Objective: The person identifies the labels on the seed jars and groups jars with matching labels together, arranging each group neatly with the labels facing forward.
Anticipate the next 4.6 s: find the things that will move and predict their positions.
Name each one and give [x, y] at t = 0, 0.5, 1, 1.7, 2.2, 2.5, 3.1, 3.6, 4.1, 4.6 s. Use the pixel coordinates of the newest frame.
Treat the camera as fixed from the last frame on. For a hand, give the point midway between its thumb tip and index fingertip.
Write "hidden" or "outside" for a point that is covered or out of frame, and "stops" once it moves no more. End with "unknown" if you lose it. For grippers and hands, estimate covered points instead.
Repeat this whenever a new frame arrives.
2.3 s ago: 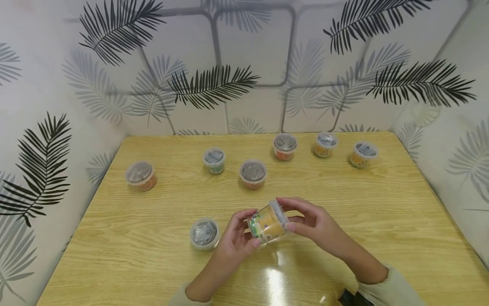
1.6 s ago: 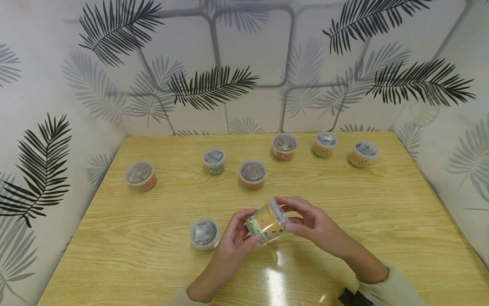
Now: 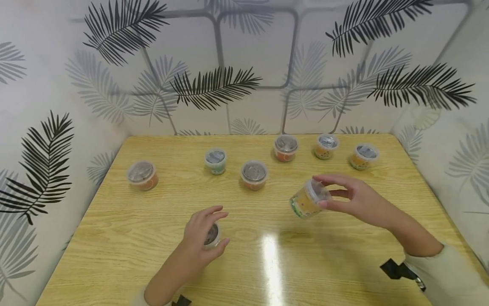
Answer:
yellow-label seed jar: [309, 199] [367, 182] [382, 173] [398, 165] [396, 164] [398, 163] [402, 162] stops
teal-label seed jar: [209, 235] [209, 235] [209, 235] [209, 235] [209, 235] [207, 234] [220, 224] [253, 222] [259, 222] [262, 220]
left hand: [231, 223] [223, 227] [222, 227] [222, 226] [222, 227] [223, 225] [225, 207] [252, 207] stops
right hand: [314, 187] [355, 171] unknown

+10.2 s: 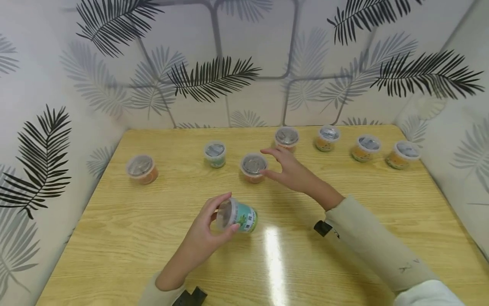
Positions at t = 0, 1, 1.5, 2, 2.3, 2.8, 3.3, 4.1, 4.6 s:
teal-label seed jar: [237, 216] [228, 215] [240, 199] [254, 176] [263, 169] [267, 167] stops
red-orange-label seed jar: [254, 167] [261, 173] [293, 182] [314, 193] [315, 195] [306, 199] [304, 202] [305, 199] [292, 204]
left hand: [237, 205] [236, 208] [248, 194] [261, 173] [268, 167] [271, 164] [271, 163] [269, 169] [270, 197]
right hand: [262, 161] [259, 166] [287, 175] [306, 185] [306, 187] [299, 191] [297, 193] [300, 189] [301, 192]

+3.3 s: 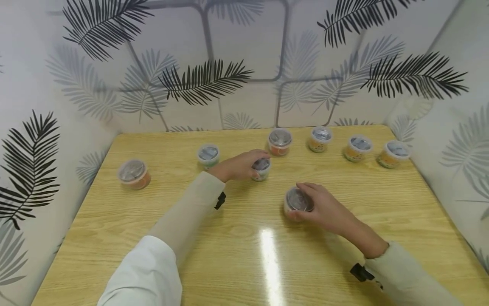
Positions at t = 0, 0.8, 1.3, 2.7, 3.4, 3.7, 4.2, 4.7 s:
red-orange-label seed jar: [298, 203] [298, 201] [285, 206] [267, 221] stops
left hand: [265, 165] [263, 172] [264, 200] [259, 213] [260, 215] [257, 212] stops
right hand: [291, 195] [294, 191] [294, 194] [282, 209] [279, 205] [280, 204] [278, 203] [274, 208]

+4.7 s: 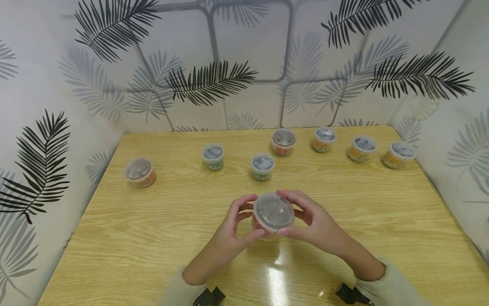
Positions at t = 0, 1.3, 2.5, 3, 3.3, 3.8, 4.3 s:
red-orange-label seed jar: [273, 215] [263, 214] [199, 165] [179, 162] [175, 164] [173, 168] [168, 170]
left hand: [259, 209] [260, 206] [201, 160] [183, 155] [179, 158] [178, 163] [174, 166]
right hand: [278, 206] [269, 206] [285, 137] [281, 137] stops

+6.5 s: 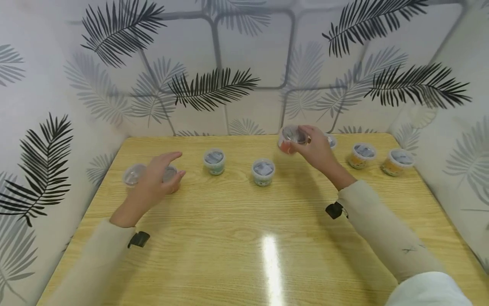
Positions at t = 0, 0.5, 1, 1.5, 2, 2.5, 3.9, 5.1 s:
red-orange-label seed jar: [291, 140] [279, 155] [264, 204] [263, 216] [263, 216] [266, 219] [262, 211] [261, 216]
left hand: [190, 163] [232, 179] [255, 207] [255, 217] [253, 214] [254, 214] [251, 211] [250, 207]
right hand: [290, 136] [287, 150] [280, 192] [276, 201] [280, 203] [279, 207] [273, 198] [269, 202]

